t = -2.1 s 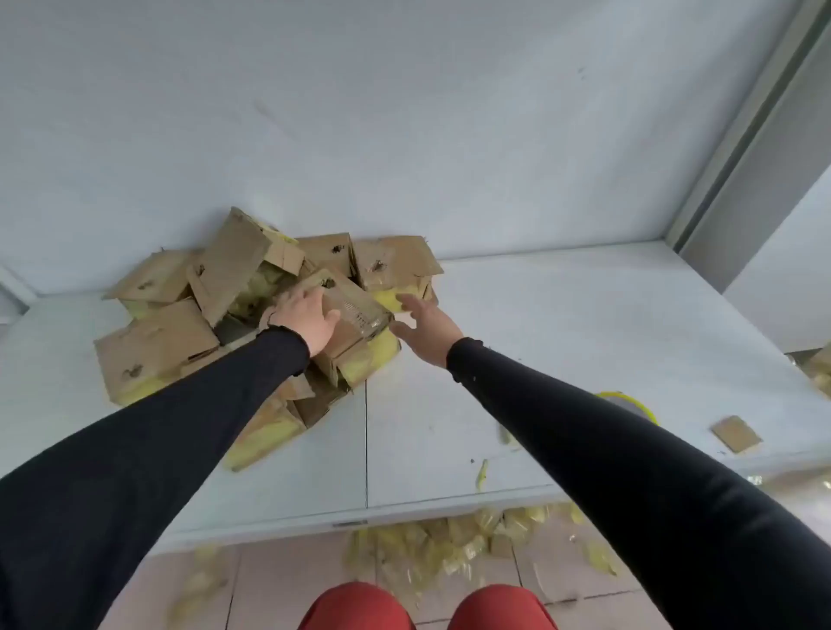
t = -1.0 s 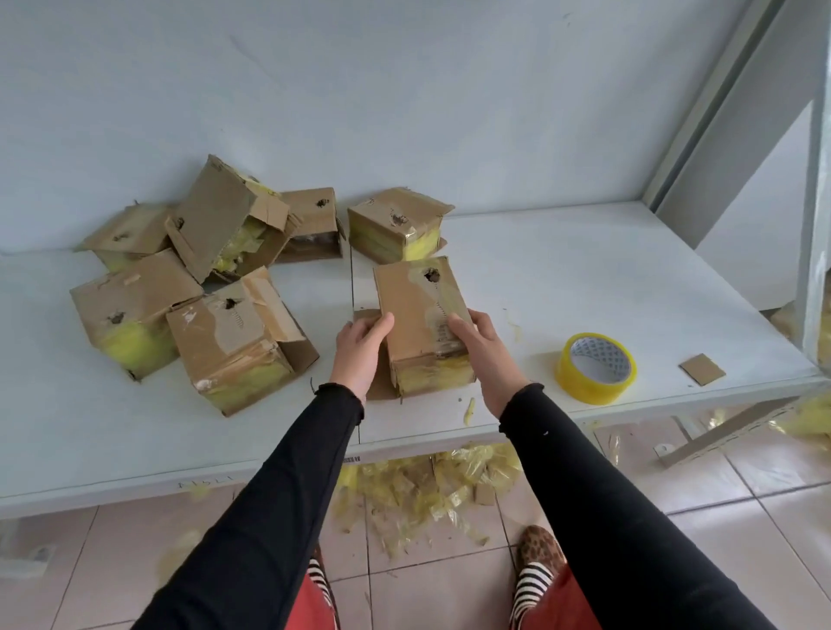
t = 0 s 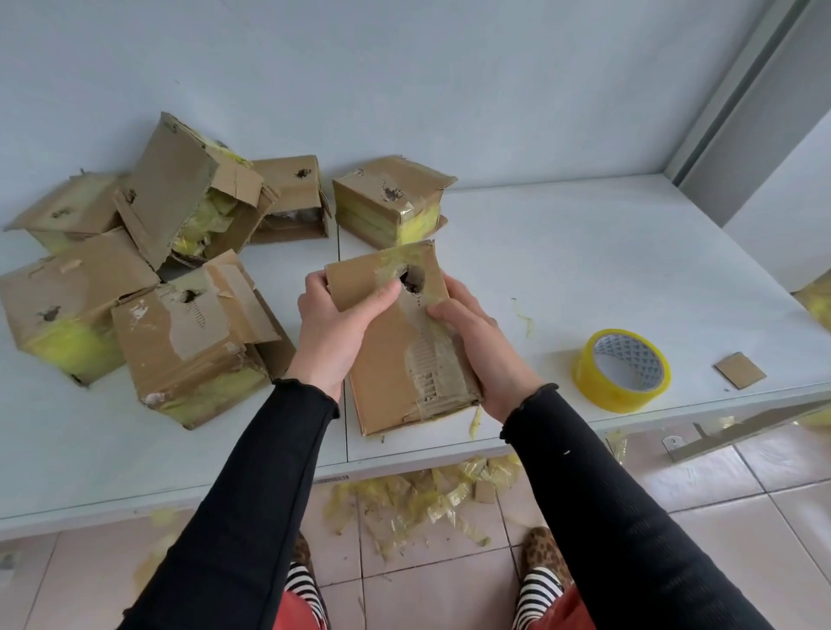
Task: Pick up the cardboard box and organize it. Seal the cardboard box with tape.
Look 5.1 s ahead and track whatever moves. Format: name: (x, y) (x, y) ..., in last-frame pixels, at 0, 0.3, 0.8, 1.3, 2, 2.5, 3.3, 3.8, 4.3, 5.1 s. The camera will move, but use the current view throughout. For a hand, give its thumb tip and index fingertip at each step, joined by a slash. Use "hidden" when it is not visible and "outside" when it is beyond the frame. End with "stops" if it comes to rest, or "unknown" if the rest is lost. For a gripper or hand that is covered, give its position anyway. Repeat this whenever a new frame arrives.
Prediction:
cardboard box with white label: (400, 340) (396, 358) (398, 365) (405, 368) (409, 356) stops
yellow tape roll: (622, 370) (622, 370) (622, 370) (622, 370) (622, 370) (622, 370) (600, 313) (500, 291) (492, 321) (446, 458)
metal cutter blade: (503, 348) (503, 348) (503, 348) (503, 348) (503, 348) (641, 347) outside hidden hidden (546, 544)
left hand: (396, 285)/(356, 275) (408, 296)/(353, 290) (397, 280)/(332, 275) (402, 279)/(349, 295) (394, 250)/(350, 237) (525, 315)/(529, 282) (581, 276)/(575, 286) (465, 203)/(464, 226) (490, 219)/(475, 215) (407, 200)/(399, 201)
right hand: (430, 304)/(424, 269) (417, 300)/(420, 309) (422, 287)/(431, 313) (401, 310)/(417, 316) (473, 285)/(476, 293) (580, 337)/(575, 322) (595, 339)/(614, 348) (536, 286)/(533, 356) (551, 298)/(502, 345) (457, 424)/(462, 373)

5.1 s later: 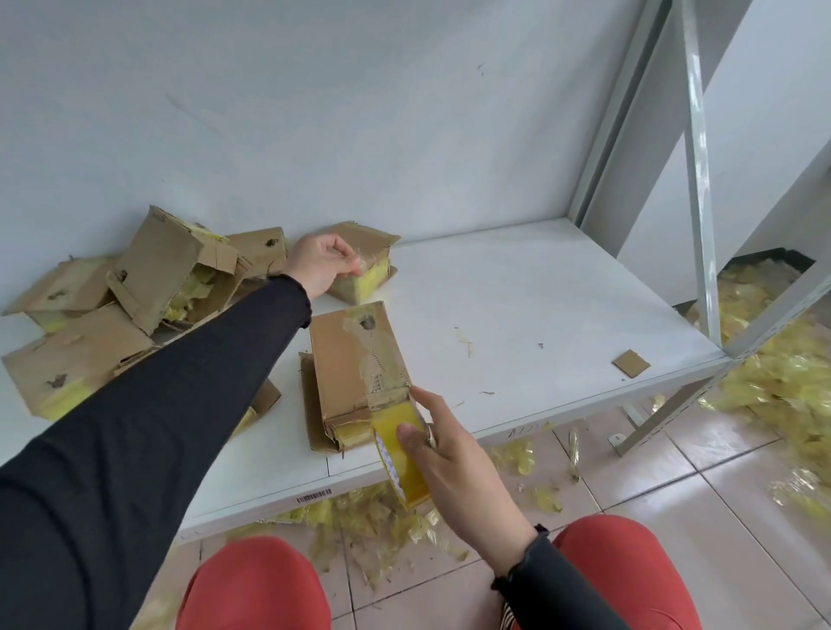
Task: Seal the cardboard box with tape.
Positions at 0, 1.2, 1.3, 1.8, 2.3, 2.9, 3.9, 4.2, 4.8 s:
cardboard box with white label: (358, 373) (358, 373) (358, 373) (353, 333) (353, 340) (353, 328) stops
yellow tape roll: (405, 451) (394, 448) (387, 436) (379, 403) (387, 442) (387, 439) (375, 454) (384, 430) (372, 437)
metal cutter blade: (427, 430) (406, 406) (402, 395) (400, 411) (402, 422) (388, 401) (373, 345) (364, 341) (404, 452)
left hand: (359, 260)/(353, 261) (347, 282)/(349, 274) (354, 264)/(358, 262) (417, 325)/(377, 282) (397, 302)/(380, 271) (388, 401)/(384, 405) (384, 409)/(379, 407) (370, 391)/(371, 398) (368, 388)/(359, 403)
right hand: (406, 416)/(408, 382) (394, 412)/(386, 410) (386, 396)/(383, 395) (390, 406)/(388, 421) (391, 414)/(385, 429) (402, 375)/(425, 383) (387, 342)/(382, 321) (374, 363)/(385, 326) (393, 437)/(388, 457)

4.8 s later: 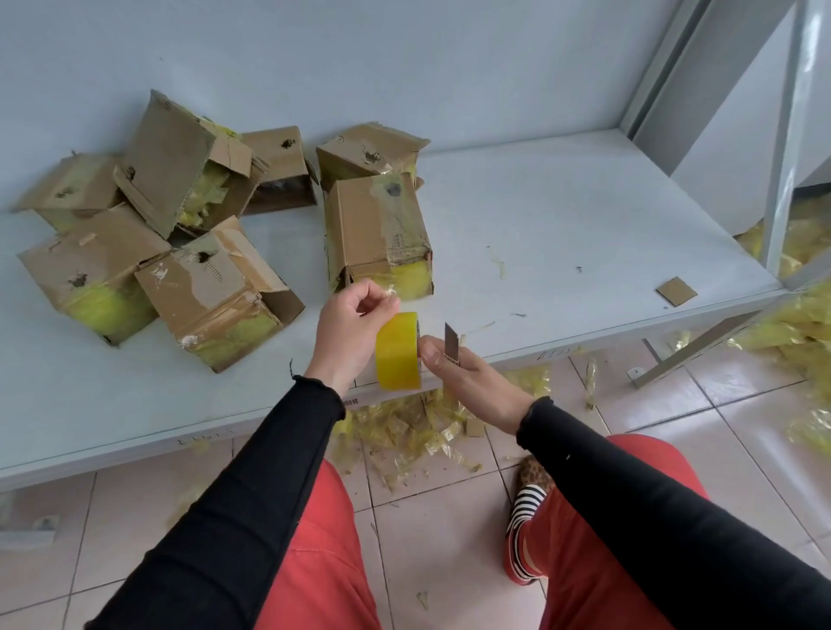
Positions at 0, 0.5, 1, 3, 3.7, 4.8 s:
yellow tape roll: (399, 351) (427, 355) (420, 294) (408, 152) (429, 180) (410, 210)
metal cutter blade: (452, 353) (457, 330) (445, 277) (457, 146) (479, 174) (451, 218)
left hand: (397, 300)/(387, 315) (373, 144)/(371, 146) (391, 159)/(387, 163) (357, 170)/(355, 184) (397, 239)/(370, 166) (357, 192)/(397, 166)
right hand: (424, 349)/(417, 369) (432, 324)/(437, 348) (428, 268)/(431, 287) (428, 120)/(405, 144) (447, 147)/(432, 179) (426, 215)/(422, 232)

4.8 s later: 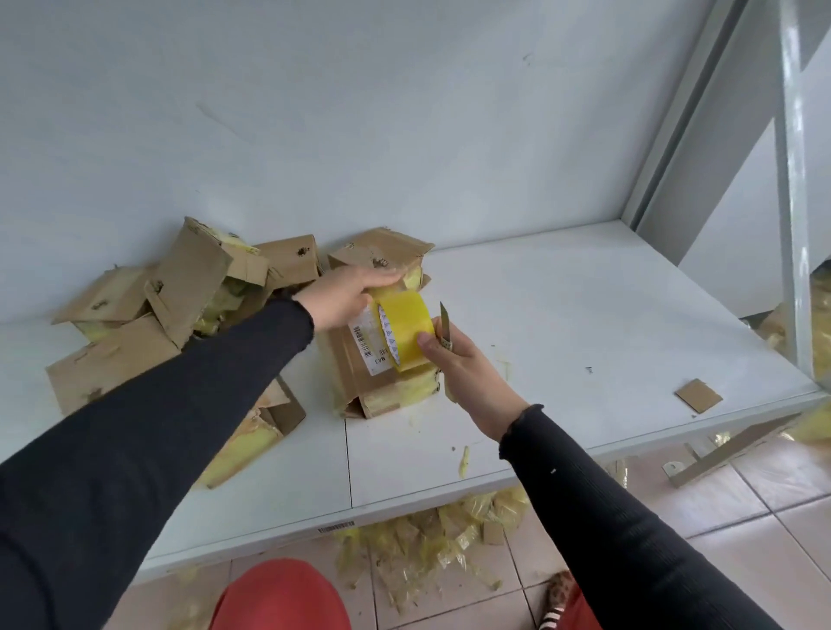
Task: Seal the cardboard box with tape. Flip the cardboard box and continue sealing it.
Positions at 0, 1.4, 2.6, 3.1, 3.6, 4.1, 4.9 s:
cardboard box with white label: (379, 351) (387, 340) (393, 346) stops
yellow tape roll: (405, 330) (412, 474) (398, 479) (384, 513) (446, 509) (524, 417) (545, 432)
metal cutter blade: (445, 338) (440, 441) (444, 407) (424, 369) (463, 401) (547, 362) (583, 381)
left hand: (361, 301)/(399, 275) (474, 337)/(438, 292) (410, 410)/(406, 414) (421, 439)/(415, 436) (461, 430)/(460, 418) (536, 427)/(529, 395) (410, 376)/(405, 330)
right hand: (421, 334)/(417, 352) (418, 438)/(406, 444) (454, 391)/(470, 400) (454, 373)/(428, 352) (455, 396)/(471, 409) (558, 365)/(546, 362) (415, 382)/(419, 353)

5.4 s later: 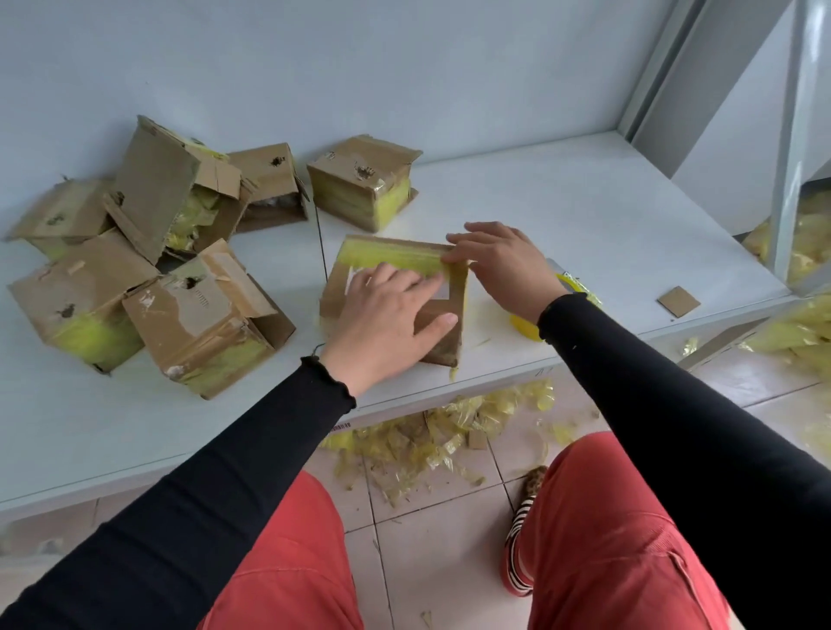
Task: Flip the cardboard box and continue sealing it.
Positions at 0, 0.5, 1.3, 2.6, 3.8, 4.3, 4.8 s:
cardboard box with white label: (396, 299) (399, 302) (387, 255) (387, 293) (401, 287) (393, 272) (393, 272)
yellow tape roll: (532, 320) (532, 320) (532, 320) (532, 320) (532, 320) (556, 301) (542, 348)
metal cutter blade: (575, 283) (575, 283) (575, 283) (575, 283) (575, 283) (565, 272) (505, 265)
left hand: (449, 312)/(436, 275) (387, 259)/(381, 218) (288, 192)/(329, 207) (385, 267)/(345, 228) (423, 222)/(383, 172) (573, 321)/(542, 268) (533, 297)/(532, 298)
right hand: (479, 264)/(449, 257) (428, 270)/(436, 230) (441, 268)/(442, 277) (397, 273)/(416, 232) (460, 243)/(477, 221) (561, 280)/(560, 294) (525, 266)/(519, 266)

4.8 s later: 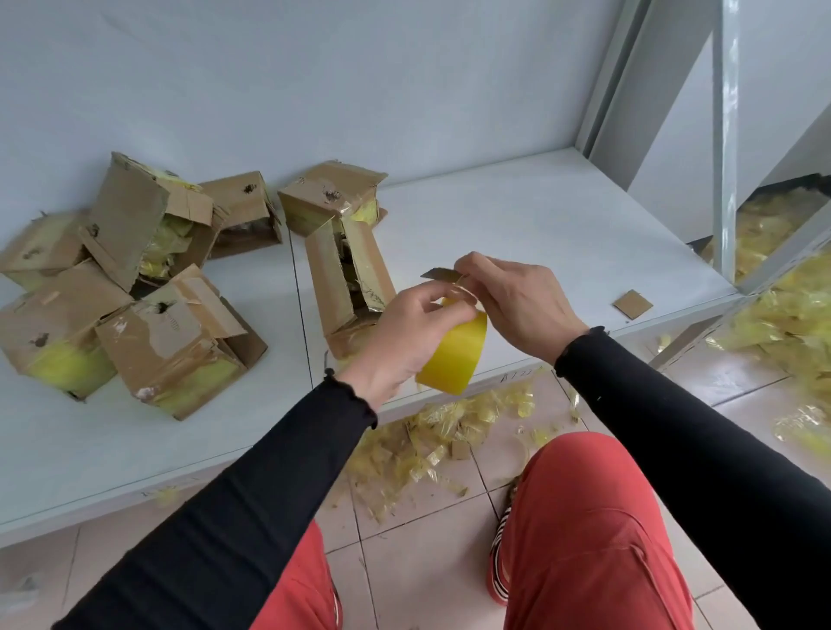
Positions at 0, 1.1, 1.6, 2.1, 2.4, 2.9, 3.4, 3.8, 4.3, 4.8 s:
yellow tape roll: (452, 348) (363, 332) (372, 333) (375, 348) (376, 357) (373, 359) (373, 362) (377, 366) (357, 374) (357, 378)
metal cutter blade: (448, 277) (403, 332) (420, 326) (406, 324) (404, 335) (400, 346) (400, 354) (402, 363) (379, 356) (384, 347)
left hand: (477, 305)/(479, 306) (329, 194)/(331, 203) (328, 171)/(333, 186) (343, 205)/(346, 225) (338, 212)/(344, 229) (340, 237)/(341, 247) (317, 207)/(323, 203) (419, 281)/(362, 235) (405, 255)/(369, 213) (343, 325)/(332, 326)
right hand: (472, 277)/(468, 277) (380, 315)/(374, 340) (396, 312)/(380, 322) (385, 328)/(370, 335) (382, 338)/(366, 347) (379, 344)/(363, 343) (378, 349)/(365, 344) (382, 352)/(373, 357) (360, 351)/(366, 374) (369, 345)/(369, 366)

